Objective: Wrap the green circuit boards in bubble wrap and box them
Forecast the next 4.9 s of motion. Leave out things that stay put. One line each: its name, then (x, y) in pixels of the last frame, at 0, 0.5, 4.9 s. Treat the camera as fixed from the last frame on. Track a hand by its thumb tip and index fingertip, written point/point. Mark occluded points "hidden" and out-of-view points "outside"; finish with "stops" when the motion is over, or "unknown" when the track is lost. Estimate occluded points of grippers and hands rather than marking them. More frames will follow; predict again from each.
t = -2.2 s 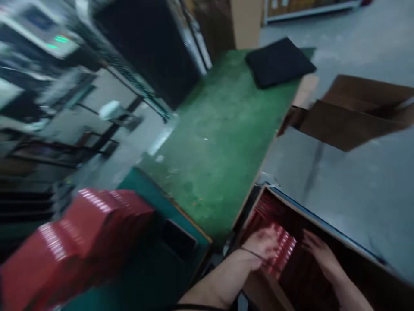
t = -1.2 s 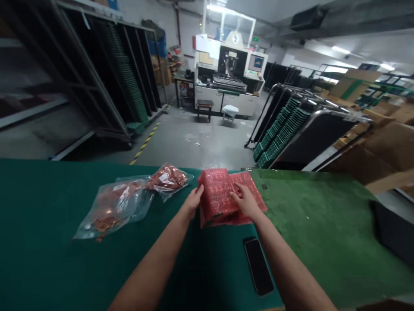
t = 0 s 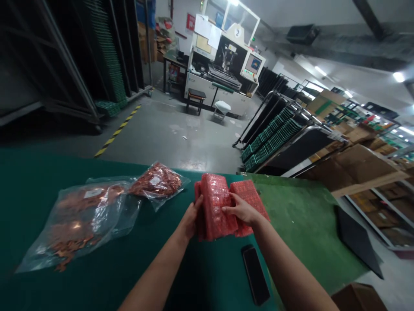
stack of red bubble-wrapped boards: (215, 206) (208, 212) outside
left hand: (205, 195)/(212, 196) (194, 209)/(202, 203) outside

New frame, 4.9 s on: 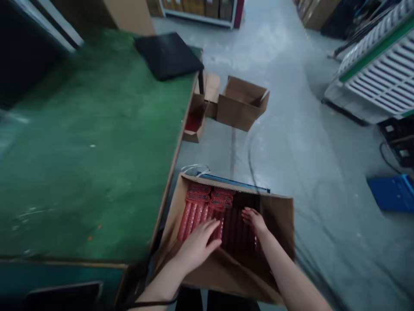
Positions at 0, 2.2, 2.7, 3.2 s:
stack of red bubble-wrapped boards: hidden outside (248, 279) (255, 219)
right hand: (245, 207)/(243, 208) outside (263, 270)/(251, 273) (261, 208)/(258, 209)

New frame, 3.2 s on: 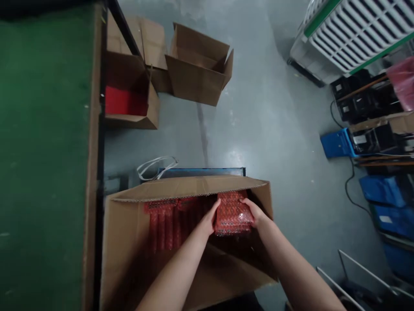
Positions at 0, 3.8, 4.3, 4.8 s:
stack of red bubble-wrapped boards: (233, 214) hidden (247, 235) hidden
left hand: (221, 198)/(229, 204) (205, 249)/(205, 244) outside/(164, 292) unknown

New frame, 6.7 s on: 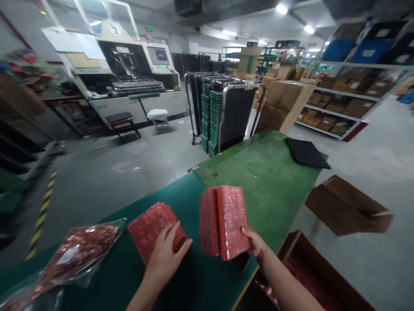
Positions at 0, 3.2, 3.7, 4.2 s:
stack of red bubble-wrapped boards: (224, 221) outside outside outside
right hand: (240, 229)/(233, 227) outside outside outside

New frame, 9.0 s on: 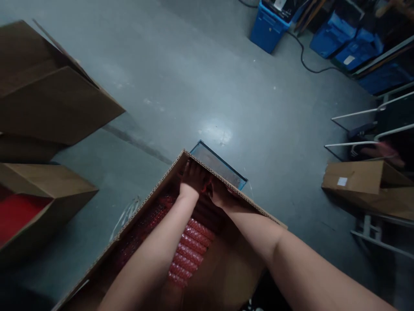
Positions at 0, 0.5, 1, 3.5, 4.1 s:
stack of red bubble-wrapped boards: (207, 187) (204, 185) (191, 182) (193, 186) (185, 202)
left hand: (201, 178)/(206, 171) (195, 177)/(203, 172) (189, 190)/(194, 177) (201, 194)/(201, 181) outside

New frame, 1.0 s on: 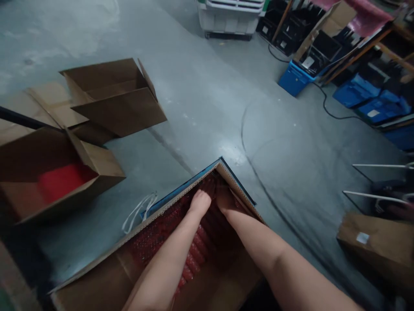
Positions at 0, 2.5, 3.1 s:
stack of red bubble-wrapped boards: (212, 187) (214, 191) (208, 201)
left hand: (208, 194)/(214, 185) (218, 200)/(220, 189) outside
right hand: (222, 190)/(217, 181) (220, 201)/(213, 193) (253, 272)/(252, 270)

